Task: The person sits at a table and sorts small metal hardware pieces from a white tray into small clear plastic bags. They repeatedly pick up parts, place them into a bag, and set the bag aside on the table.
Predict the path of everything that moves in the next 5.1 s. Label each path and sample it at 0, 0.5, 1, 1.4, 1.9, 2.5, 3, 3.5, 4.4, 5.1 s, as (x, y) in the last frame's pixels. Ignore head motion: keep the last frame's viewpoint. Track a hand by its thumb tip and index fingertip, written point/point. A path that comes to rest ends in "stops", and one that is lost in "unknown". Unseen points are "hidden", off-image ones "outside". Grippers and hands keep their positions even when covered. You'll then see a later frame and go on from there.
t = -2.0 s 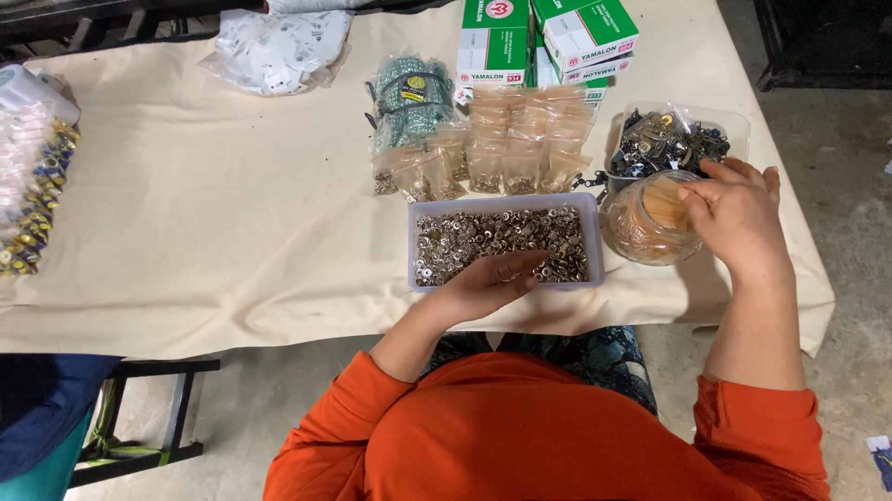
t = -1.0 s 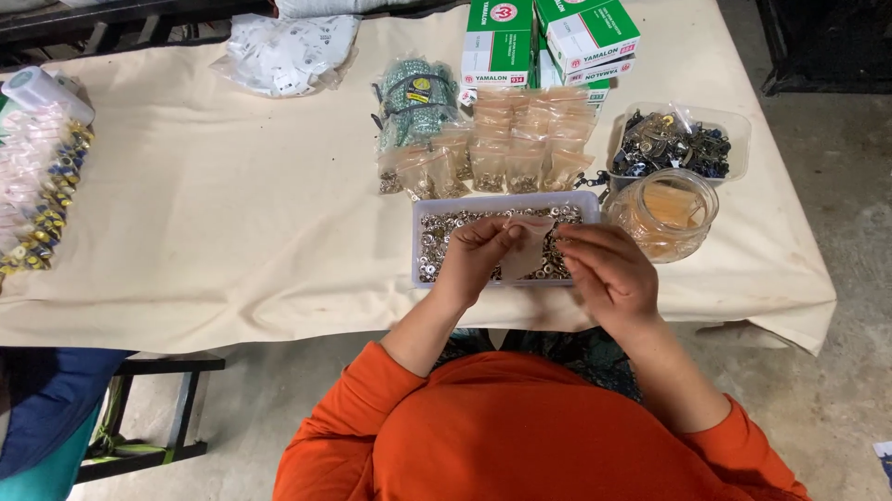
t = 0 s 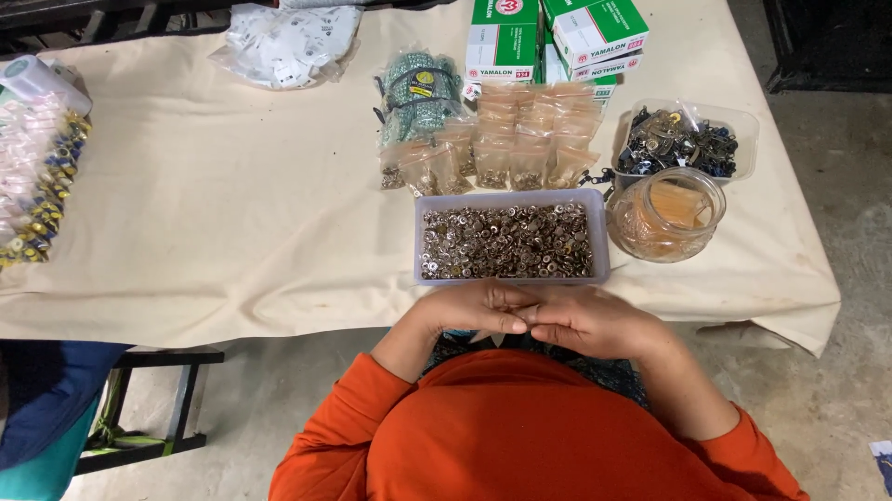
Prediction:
small clear plastic bag: (493, 331) (493, 290) (473, 225) (488, 224) (498, 228) (498, 227) (503, 228) (504, 229) (505, 233) (486, 218)
left hand: (524, 327)/(550, 301) (507, 293)/(525, 263) (482, 234)/(472, 193) (501, 242)/(494, 202) (510, 241)/(505, 203) (513, 241)/(506, 203) (516, 242)/(510, 204) (519, 241)/(512, 204) (519, 242)/(511, 211) (500, 231)/(491, 196)
right hand: (529, 317)/(524, 326) (561, 252)/(545, 243) (524, 260)/(512, 239) (531, 237)/(524, 227) (527, 213)/(514, 206) (521, 219)/(513, 204) (529, 219)/(514, 202) (529, 218)/(519, 212) (522, 218)/(504, 222) (539, 266)/(528, 234)

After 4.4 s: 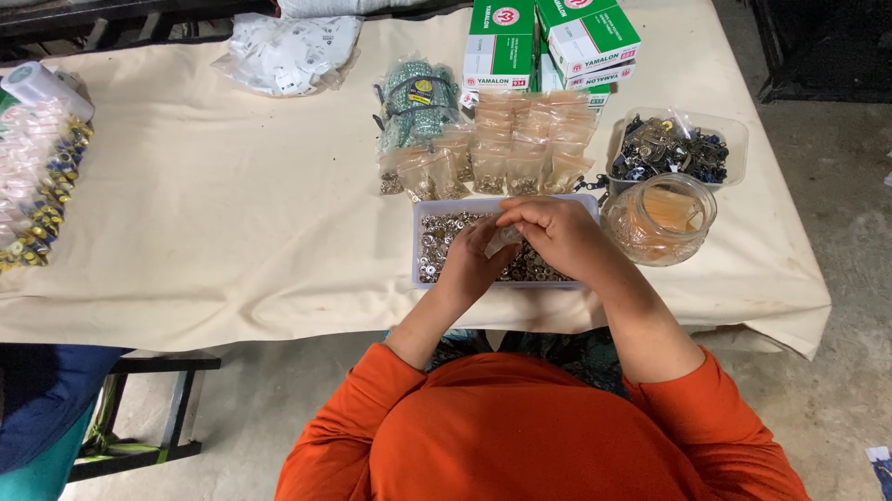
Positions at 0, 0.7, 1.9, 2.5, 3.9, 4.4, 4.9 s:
small clear plastic bag: (503, 238) (484, 223) (500, 222) (500, 227) (508, 227) (492, 227) (492, 225)
left hand: (517, 247)/(509, 216) (498, 236)/(489, 202) (515, 235)/(506, 200) (520, 236)/(508, 199) (523, 239)/(514, 203) (511, 233)/(501, 198) (508, 233)/(497, 199)
right hand: (520, 222)/(502, 226) (537, 270)/(526, 239) (529, 210)/(515, 200) (525, 210)/(509, 208) (530, 206)/(515, 196) (526, 265)/(516, 232) (531, 231)/(525, 224)

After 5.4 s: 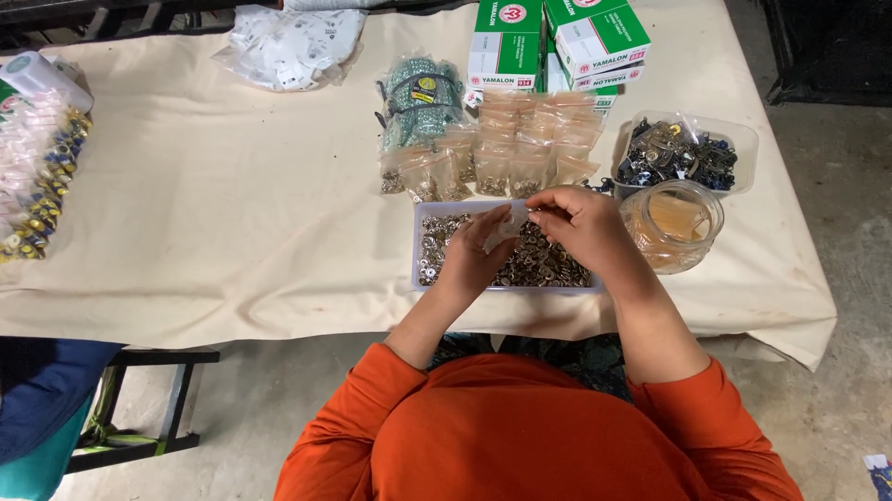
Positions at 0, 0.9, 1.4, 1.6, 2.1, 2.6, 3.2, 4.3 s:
left hand: (517, 240)/(509, 203) (521, 241)/(511, 206) (520, 241)/(511, 206) (522, 243)/(513, 209) (505, 243)/(494, 213) stops
right hand: (540, 219)/(532, 203) (532, 215)/(521, 204) (525, 218)/(516, 213) (515, 221)/(506, 220) (541, 278)/(544, 253) (539, 242)/(530, 233) (540, 233)/(536, 222) (506, 224)/(499, 216)

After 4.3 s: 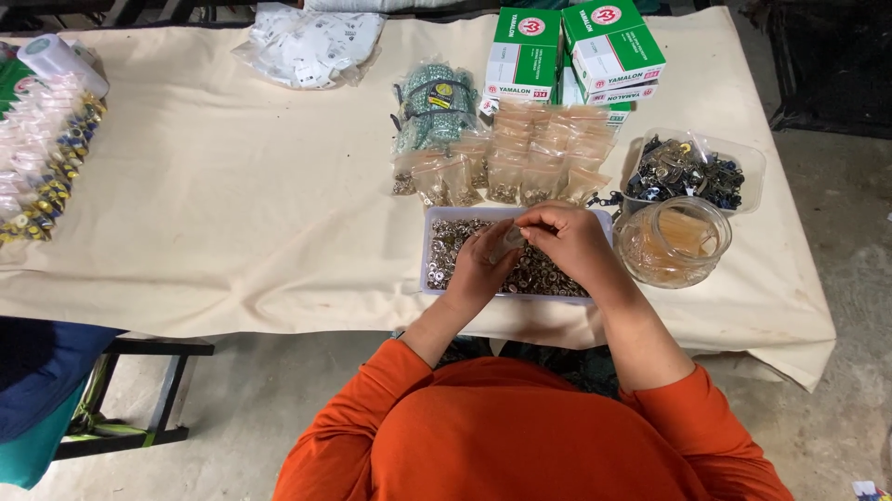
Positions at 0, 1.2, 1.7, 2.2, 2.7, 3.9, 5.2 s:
pinch of small metal fasteners: hidden hidden (546, 232) (544, 226) (530, 220) hidden hidden
right hand: (521, 228)/(515, 221) (519, 276)/(519, 258) (538, 243)/(533, 229) (546, 237)/(540, 221) (533, 232)/(528, 217) (557, 231)/(549, 226) (525, 228)/(517, 217)

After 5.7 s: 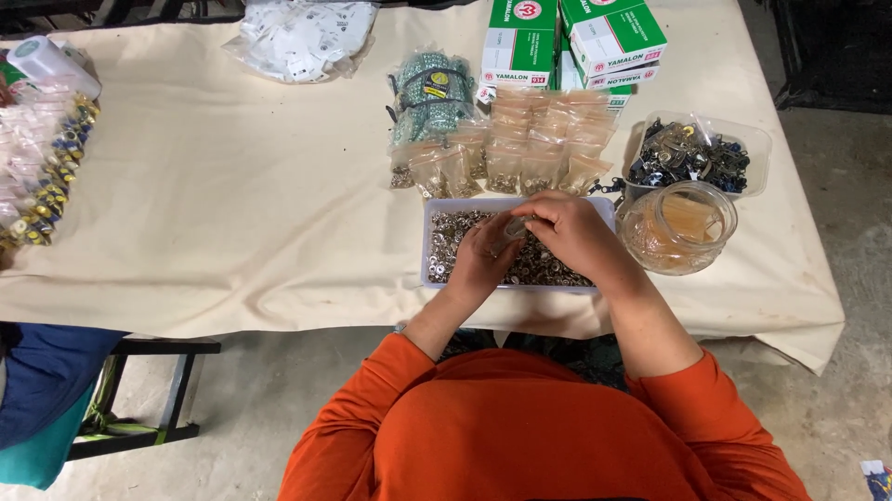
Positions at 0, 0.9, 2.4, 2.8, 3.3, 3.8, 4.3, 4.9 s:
left hand: (522, 238)/(514, 208) (523, 242)/(513, 211) (521, 240)/(511, 208) (523, 241)/(512, 207) (521, 242)/(513, 209) (522, 242)/(513, 210) (522, 241)/(512, 208) (535, 251)/(536, 227)
right hand: (527, 221)/(514, 212) (556, 237)/(547, 227) (544, 261)/(545, 247) (548, 220)/(539, 213) (535, 213)/(531, 205) (521, 220)/(518, 210) (532, 220)/(518, 214) (529, 216)/(524, 199)

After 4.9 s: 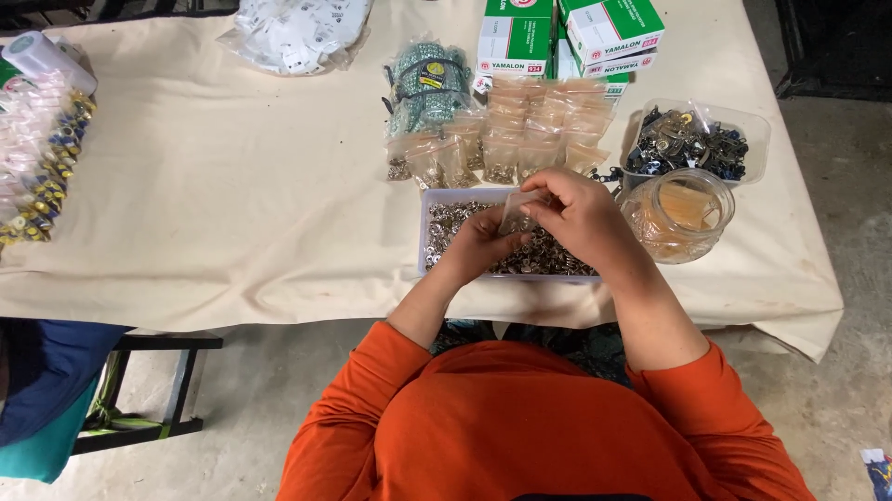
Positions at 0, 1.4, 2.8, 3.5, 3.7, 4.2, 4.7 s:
small clear plastic bag: (520, 214) (416, 200) stops
small clear plastic bag: hidden (744, 187) (708, 182) (520, 246) (531, 254) (533, 287) (527, 303)
left hand: (532, 240)/(533, 216) (434, 183)/(393, 153) (418, 201)/(423, 184) (522, 235)/(524, 231) (538, 241)/(540, 234) (539, 287)/(551, 264) (534, 325)/(544, 290)
right hand: (524, 204)/(519, 186) (760, 212)/(759, 199) (741, 201)/(745, 205) (575, 257)/(570, 248) (554, 248)/(548, 230) (543, 288)/(533, 297) (561, 305)/(540, 296)

